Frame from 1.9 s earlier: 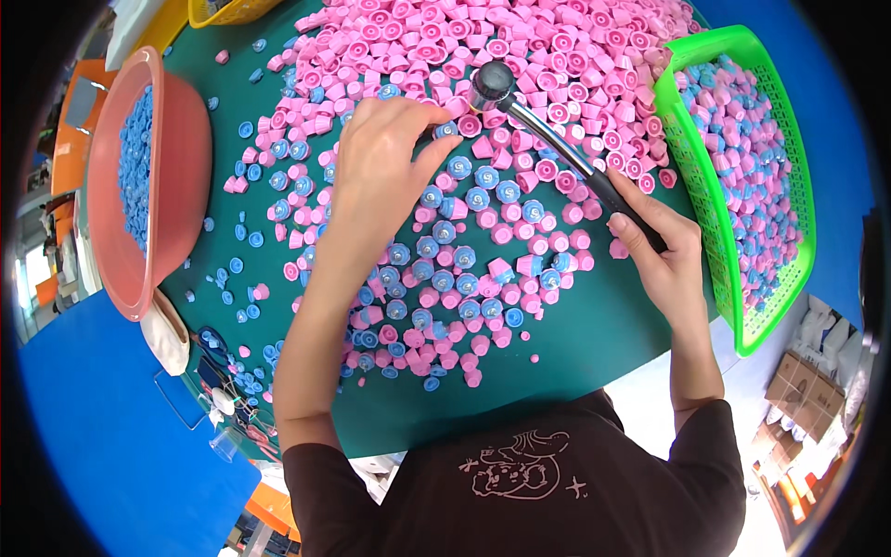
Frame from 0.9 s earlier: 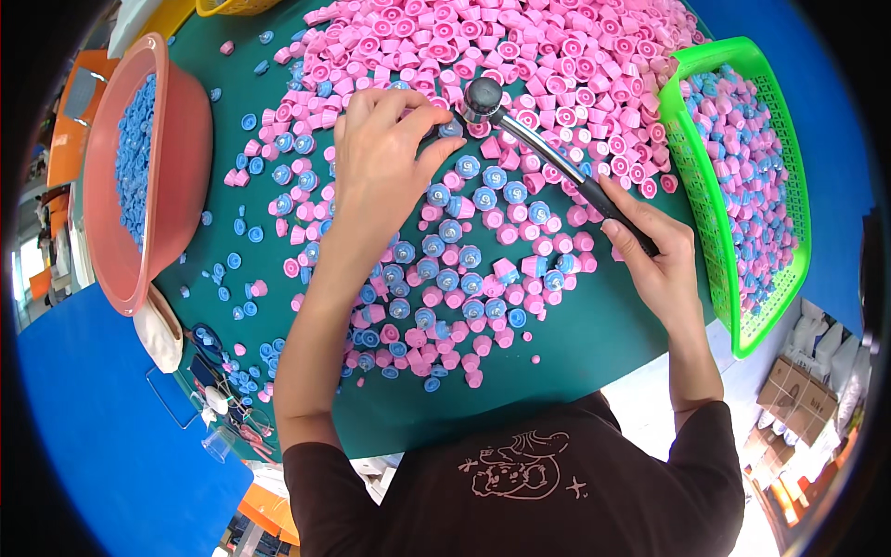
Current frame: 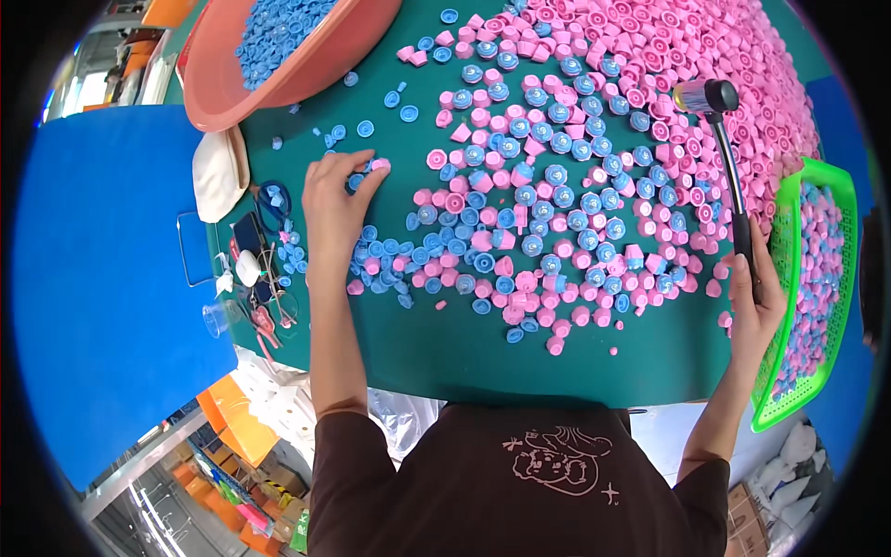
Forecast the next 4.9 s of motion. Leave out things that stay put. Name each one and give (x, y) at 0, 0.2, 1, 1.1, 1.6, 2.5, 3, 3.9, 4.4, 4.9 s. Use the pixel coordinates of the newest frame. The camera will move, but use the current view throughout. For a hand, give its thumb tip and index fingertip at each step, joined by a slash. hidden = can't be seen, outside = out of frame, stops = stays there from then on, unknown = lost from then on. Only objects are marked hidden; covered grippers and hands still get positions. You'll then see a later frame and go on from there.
mallet with steel shaft and black grip: (732, 178) (729, 183) (725, 191) (723, 190) (724, 194) (769, 206) (771, 221) (715, 207) (736, 197) (722, 192)
small blue plastic cap: hidden hidden hidden hidden hidden (410, 181) (406, 166) (656, 130) stops
left hand: (375, 171)/(366, 158) (362, 173)/(353, 159) (344, 217)/(337, 208) (357, 230)/(349, 220) (404, 270)/(348, 239) (405, 192)/(400, 179) (409, 176)/(403, 157) (646, 139)/(655, 118) (379, 114)/(370, 100) (395, 192)/(384, 175)
right hand: (735, 256)/(750, 221) (732, 261)/(746, 225) (727, 265)/(741, 230) (726, 264)/(740, 229) (729, 267)/(742, 232) (743, 267)/(752, 233) (745, 273)/(754, 238) (729, 264)/(734, 232) (741, 259)/(749, 220) (732, 255)/(737, 221)

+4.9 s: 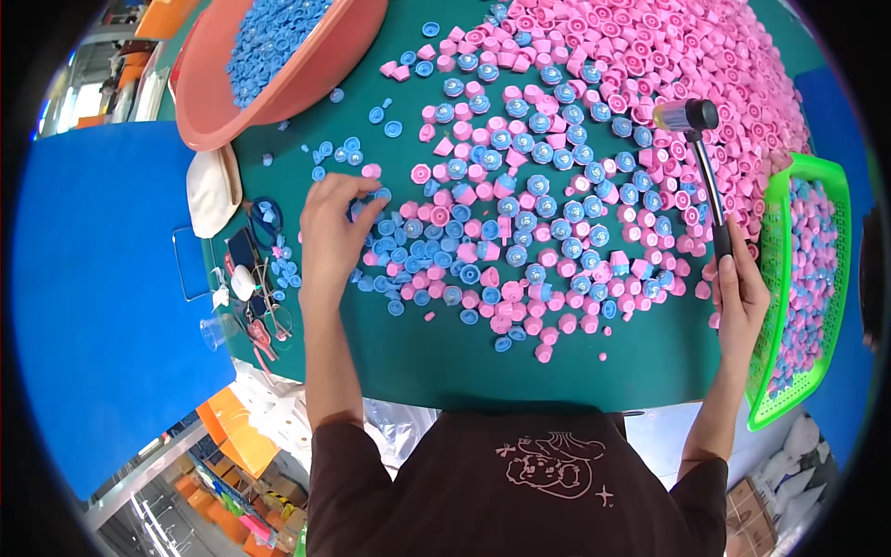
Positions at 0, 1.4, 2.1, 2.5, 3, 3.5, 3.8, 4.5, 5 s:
mallet with steel shaft and black grip: (711, 195) (711, 210) (716, 215) (708, 223) (677, 212) (703, 211) (719, 220) (714, 226) (704, 247)
small blue plastic cap: hidden (389, 205) (630, 155) (633, 149) hidden hidden hidden hidden hidden
left hand: (384, 205)/(373, 188) (388, 214)/(378, 197) (623, 168)/(625, 144) (632, 158)/(626, 139) (533, 138)/(520, 112) (358, 189)/(351, 180) (370, 187)/(362, 178) (357, 189)/(345, 181) (365, 202)/(354, 189)
right hand: (722, 258)/(727, 223) (725, 268)/(733, 229) (724, 272)/(732, 236) (718, 277)/(726, 242) (702, 273)/(707, 234) (716, 269)/(725, 228) (728, 280)/(739, 243) (721, 281)/(731, 247) (714, 301)/(723, 267)

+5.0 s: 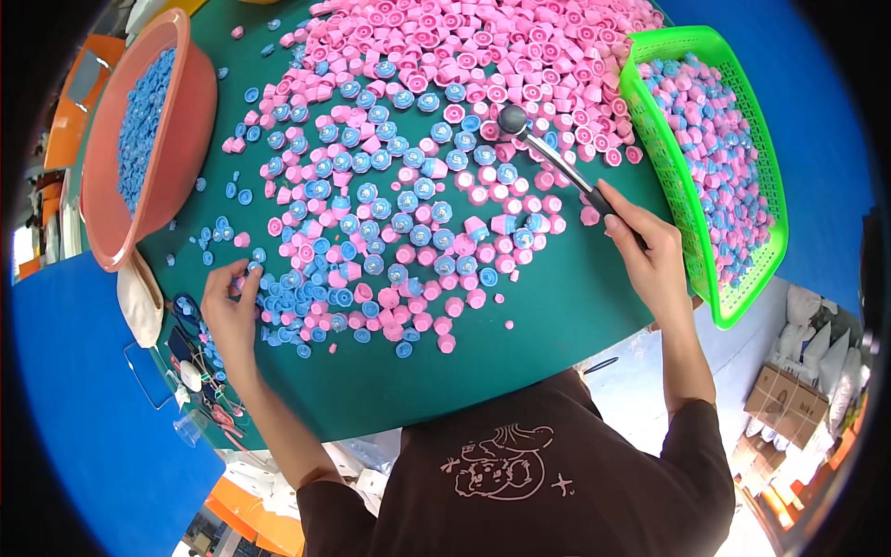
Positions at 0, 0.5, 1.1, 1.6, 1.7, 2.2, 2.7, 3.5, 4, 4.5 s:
mallet with steel shaft and black grip: (571, 174) (580, 166) (576, 173) (573, 156) (568, 143) (593, 144) (590, 141) (589, 152) (590, 154) (602, 141)
small blue plastic cap: (255, 266) (344, 175) (485, 131) hidden hidden hidden hidden hidden hidden hidden
small blue plastic cap: hidden hidden hidden hidden hidden hidden (228, 236) (504, 109) hidden hidden
left hand: (252, 272)/(240, 263) (345, 194)/(330, 168) (487, 139)/(480, 120) (264, 200)/(254, 191) (226, 234)/(221, 228) (219, 250)/(210, 246) (231, 246)/(222, 233) (503, 120)/(496, 100) (498, 119)/(492, 96) (244, 214)/(236, 201)
right hand: (607, 221)/(602, 184) (612, 215)/(609, 178) (607, 221)/(605, 182) (610, 207)/(605, 164) (609, 196)/(601, 154) (623, 192)/(619, 156) (624, 196)/(620, 161) (619, 201)/(617, 165) (621, 202)/(620, 165) (632, 197)/(629, 158)

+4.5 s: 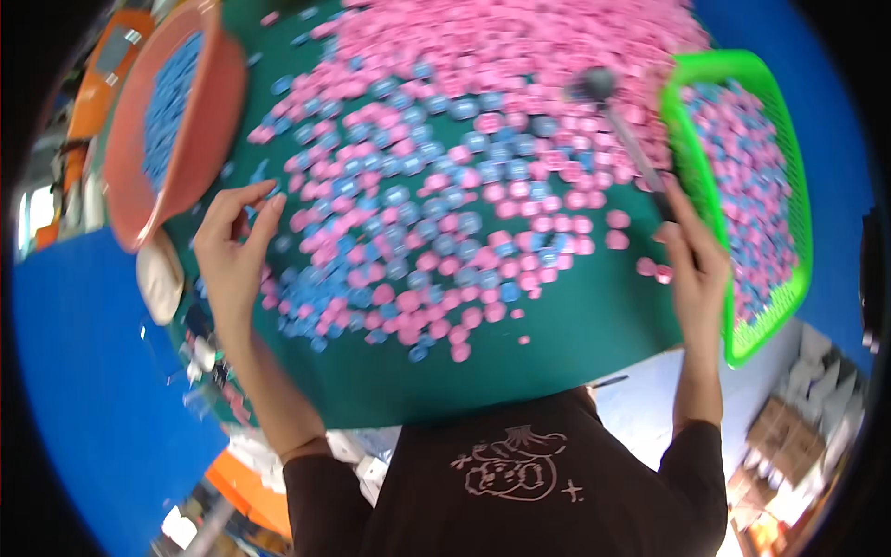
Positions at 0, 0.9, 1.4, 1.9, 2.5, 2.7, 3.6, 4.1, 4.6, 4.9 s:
mallet with steel shaft and black grip: (643, 166) (601, 162) (589, 169) (596, 153) (596, 169) (590, 174) (629, 149) (631, 154) (592, 137) (612, 138)
small blue plastic cap: hidden (478, 121) (490, 116) (492, 116) (497, 119) (495, 119) hidden hidden hidden hidden
left hand: (274, 203)/(266, 189) (476, 136)/(469, 113) (491, 130)/(477, 111) (483, 121)/(474, 109) (499, 130)/(481, 113) (494, 132)/(479, 111) (261, 216)/(253, 212) (266, 220)/(257, 210) (263, 206)/(254, 200) (263, 225)/(254, 218)
right hand: (666, 228)/(668, 187) (630, 219)/(631, 179) (622, 223)/(621, 182) (626, 216)/(629, 171) (627, 226)/(628, 185) (622, 227)/(623, 185) (658, 210)/(658, 168) (655, 213)/(656, 176) (628, 188)/(624, 149) (644, 193)/(645, 155)

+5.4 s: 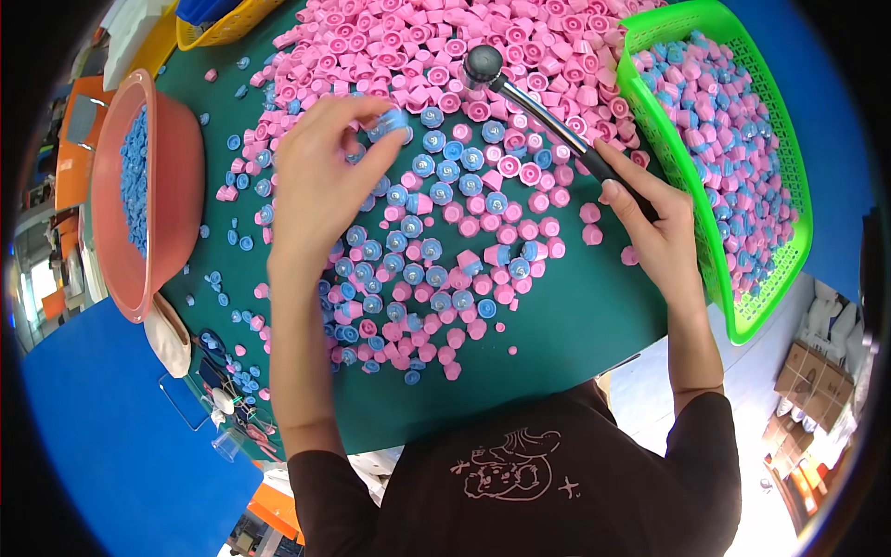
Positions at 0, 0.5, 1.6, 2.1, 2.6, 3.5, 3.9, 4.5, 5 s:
mallet with steel shaft and black grip: (564, 134) (558, 134) (565, 118) (569, 134) (555, 136) (581, 190) (587, 195) (678, 186) (609, 198)
small blue plastic cap: (394, 121) (445, 100) hidden hidden hidden hidden hidden hidden hidden
left hand: (388, 142)/(374, 115) (448, 111)/(435, 87) (430, 124)/(417, 109) (442, 107)/(430, 87) (440, 111)/(428, 89) (271, 320)/(251, 308) (289, 344)/(274, 333) (264, 346)/(253, 341) (237, 308)/(227, 305)
right hand: (601, 184)/(597, 143) (600, 183)/(595, 143) (607, 174)/(599, 129) (606, 186)/(602, 141) (597, 190)/(591, 146) (622, 241)/(615, 197) (622, 243)/(616, 206) (658, 244)/(648, 225) (631, 252)/(633, 207)

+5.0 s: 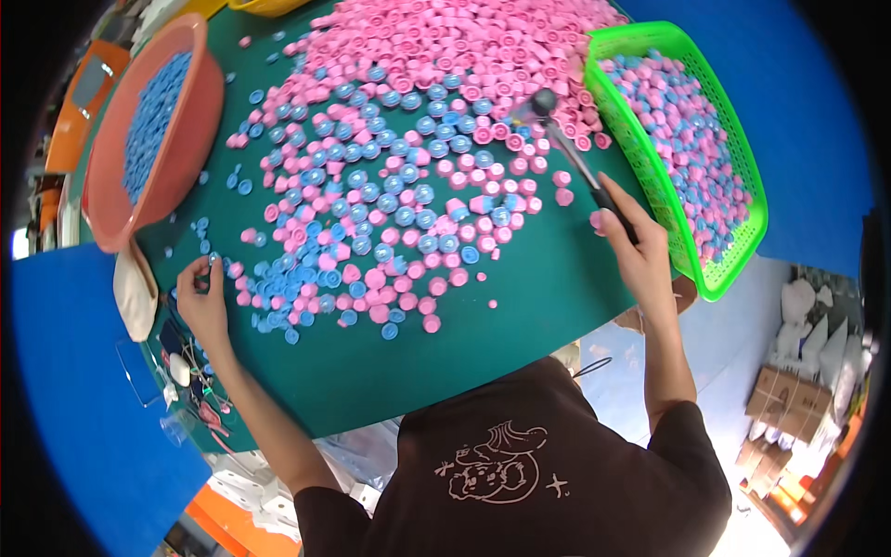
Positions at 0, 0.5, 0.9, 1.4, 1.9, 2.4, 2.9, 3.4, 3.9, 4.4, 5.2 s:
mallet with steel shaft and black grip: (581, 167) (573, 161) (569, 173) (537, 172) (582, 150) (599, 157) (595, 168) (593, 185) (593, 189) (576, 185) (612, 166)
small blue plastic cap: (213, 258) (436, 148) (484, 137) hidden hidden hidden hidden hidden hidden hidden hidden
small blue plastic cap: hidden hidden hidden hidden hidden hidden hidden (463, 145) (525, 133) hidden hidden
left hand: (217, 263)/(207, 260) (427, 159)/(417, 140) (483, 144)/(478, 130) (332, 146)/(321, 131) (213, 242)/(203, 248) (234, 283)/(225, 275) (219, 298)/(209, 300) (463, 166)/(457, 142) (522, 159)/(520, 138) (329, 136)/(319, 116) (204, 226)/(195, 225)
right hand: (601, 212)/(601, 176) (593, 207)/(591, 174) (597, 218)/(596, 185) (577, 212)/(568, 174) (605, 193)/(601, 159) (615, 205)/(612, 173) (615, 217)/(613, 183) (614, 227)/(612, 194) (614, 235)/(613, 202) (607, 231)/(603, 192) (627, 210)/(622, 184)

